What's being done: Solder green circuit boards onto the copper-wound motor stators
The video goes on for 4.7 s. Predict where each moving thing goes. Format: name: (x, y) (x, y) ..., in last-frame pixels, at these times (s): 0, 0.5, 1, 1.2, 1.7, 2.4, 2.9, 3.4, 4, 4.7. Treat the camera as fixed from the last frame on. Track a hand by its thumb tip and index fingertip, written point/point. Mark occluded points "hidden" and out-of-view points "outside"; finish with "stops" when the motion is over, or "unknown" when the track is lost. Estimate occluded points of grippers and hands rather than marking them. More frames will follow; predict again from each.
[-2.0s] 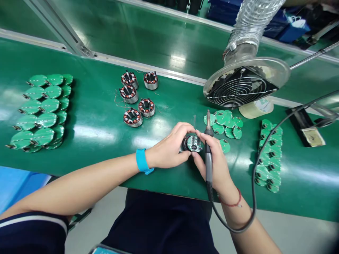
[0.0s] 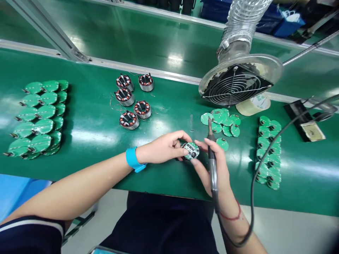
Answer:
soldering iron: (212, 161) (216, 161) (263, 138) (259, 139) (271, 144) (230, 147) (237, 149) (219, 146) (223, 155) (218, 149)
copper-wound motor stator: (188, 153) (195, 152) (184, 55) (183, 59) (177, 52) stops
round green circuit board: (191, 150) (197, 149) (189, 44) (186, 50) (183, 40) stops
copper-wound motor stator: (146, 83) (146, 83) (146, 83) (146, 83) (153, 86) (190, 140) (190, 141) (189, 143) (194, 148) (186, 143)
round green circuit board: (222, 145) (222, 145) (222, 145) (222, 145) (222, 145) (222, 145) (222, 145) (195, 139) (196, 139) (191, 143)
left hand: (192, 153)/(190, 145) (188, 162)/(197, 144) (179, 66)/(173, 58) (182, 62)/(177, 55) (160, 95)/(154, 93) (182, 144)/(197, 137) (180, 143)/(177, 142) (182, 144)/(188, 138) (195, 152)/(194, 154) (183, 138)/(181, 143)
right hand: (191, 156)/(200, 139) (199, 156)/(206, 139) (254, 123)/(256, 114) (254, 128)/(254, 119) (263, 129)/(258, 121) (212, 150)/(221, 135) (210, 149)/(222, 134) (202, 149)/(205, 130) (202, 153)/(209, 138) (204, 144)/(203, 129)

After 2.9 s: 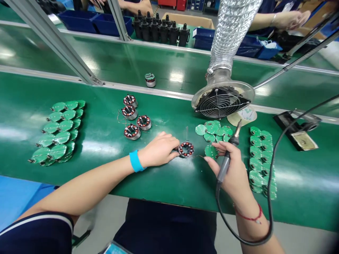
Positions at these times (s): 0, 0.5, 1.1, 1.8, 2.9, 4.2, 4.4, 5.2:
soldering iron: (227, 157) (210, 154) (212, 161) (207, 156) (231, 168) (199, 155) (190, 152) (202, 152)
copper-wound motor stator: (185, 150) (182, 151) (188, 156) (179, 151) (177, 152) (174, 149) stops
round green circuit board: (211, 152) (191, 149) (191, 148) (187, 152) (188, 154) (189, 150) (184, 148) (186, 147)
left hand: (177, 152)/(175, 151) (178, 152)/(183, 147) (190, 160)/(189, 162) (179, 147)/(177, 152) (183, 147)/(179, 152) (175, 142)/(179, 142) (171, 143)/(175, 142) (180, 146)/(179, 149)
right hand: (203, 157)/(213, 143) (196, 157)/(197, 140) (195, 160)/(198, 146) (197, 152)/(194, 139) (213, 155)/(213, 158) (183, 156)/(186, 139) (182, 154)/(180, 137) (188, 148)/(188, 135)

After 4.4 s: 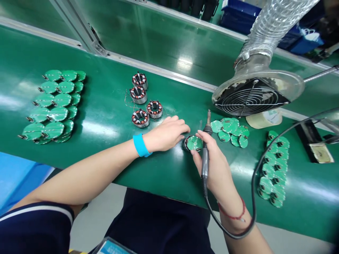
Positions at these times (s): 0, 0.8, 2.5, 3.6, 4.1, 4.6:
soldering iron: (206, 150) (222, 152) hidden (208, 145) (217, 151) (238, 173)
copper-wound motor stator: (189, 144) (192, 144) hidden (196, 143) (198, 142) (195, 143)
round green circuit board: (194, 143) (199, 143) (200, 142) (200, 140) (202, 137) (202, 140)
left hand: (181, 136)/(186, 136) (196, 142)/(194, 145) (194, 141)/(191, 148) (194, 138)/(191, 144) (197, 145)/(192, 146) (194, 143)/(192, 147)
right hand: (194, 150)/(196, 132) (204, 146)/(208, 131) unknown

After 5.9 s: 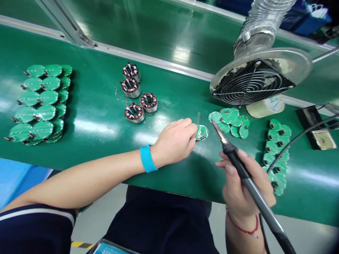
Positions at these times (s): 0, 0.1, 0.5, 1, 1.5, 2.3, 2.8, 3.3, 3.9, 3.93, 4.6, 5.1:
soldering iron: hidden hidden (230, 146) (227, 139) (232, 129) (237, 140) (226, 144) (221, 148) (223, 145) (222, 145) (224, 150) (222, 151)
copper-wound motor stator: hidden hidden (191, 136) (192, 134) (196, 137) (198, 139) (193, 138) (193, 138) (196, 143) (197, 143) (197, 146) (198, 152)
round green circuit board: (201, 133) (201, 133) (200, 134) (197, 131) (194, 128) (203, 133) (204, 138) (200, 138) (201, 141) (200, 140) (200, 143) (203, 149)
left hand: (190, 136)/(189, 142) (190, 136)/(190, 141) (194, 129)/(197, 129) (194, 140)/(196, 128) (195, 146)/(198, 128) (196, 134)/(197, 133) (197, 149)/(199, 132) (196, 148)/(198, 132) (199, 147)/(206, 134) (199, 147)/(206, 135) (200, 151)/(201, 139) (201, 143)/(196, 144)

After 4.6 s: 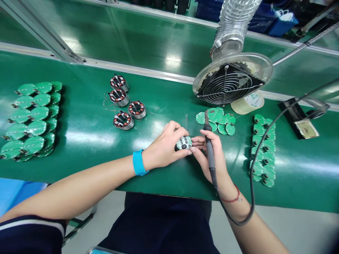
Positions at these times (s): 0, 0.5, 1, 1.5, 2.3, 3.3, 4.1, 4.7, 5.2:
soldering iron: (210, 148) (207, 149) (202, 160) (202, 159) (256, 134) (226, 152) (214, 139) (210, 144) (211, 145)
copper-wound motor stator: (182, 147) (180, 151) (175, 147) (185, 149) (162, 57) (95, 48) stops
round green circuit board: (184, 143) (182, 148) (180, 147) (189, 148) (163, 50) (90, 40) stops
copper-wound motor stator: (137, 110) (137, 110) (137, 110) (137, 110) hidden (168, 128) (188, 142) (184, 147) (184, 143)
round green circuit board: (230, 129) (230, 129) (230, 129) (230, 129) (230, 129) (218, 147) (196, 140) (190, 143) (190, 138)
left hand: (188, 151)/(189, 140) (189, 143)/(184, 145) (182, 161)/(190, 149) (187, 162)/(193, 145) (166, 61)/(160, 52) (165, 133)/(168, 133) (185, 152)/(180, 152) (179, 140)/(179, 145) (189, 146)/(187, 147)
right hand: (191, 147)/(199, 132) (192, 147)/(196, 136) (185, 159)/(193, 142) (186, 158)/(192, 145) (251, 122)/(252, 114) (215, 152)/(215, 140) (193, 147)/(194, 129) (185, 149)/(195, 131) (192, 142)/(198, 130)

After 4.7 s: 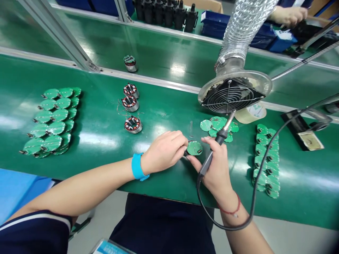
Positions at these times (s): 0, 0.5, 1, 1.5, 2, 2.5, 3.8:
soldering iron: (213, 150) (214, 150) (218, 155) (247, 168) (245, 161) (219, 161) (207, 151)
left hand: (184, 144)/(183, 150) (193, 151)/(191, 152) (189, 144)/(187, 149) (187, 144)/(186, 151) (187, 143)/(186, 151) (188, 144)/(188, 151) (182, 139)/(182, 142)
right hand: (189, 153)/(199, 137) (196, 148)/(203, 136) (204, 146)/(205, 135) (231, 157)/(228, 154) (221, 150)/(222, 152) (203, 151)/(204, 135) (193, 149)/(197, 134)

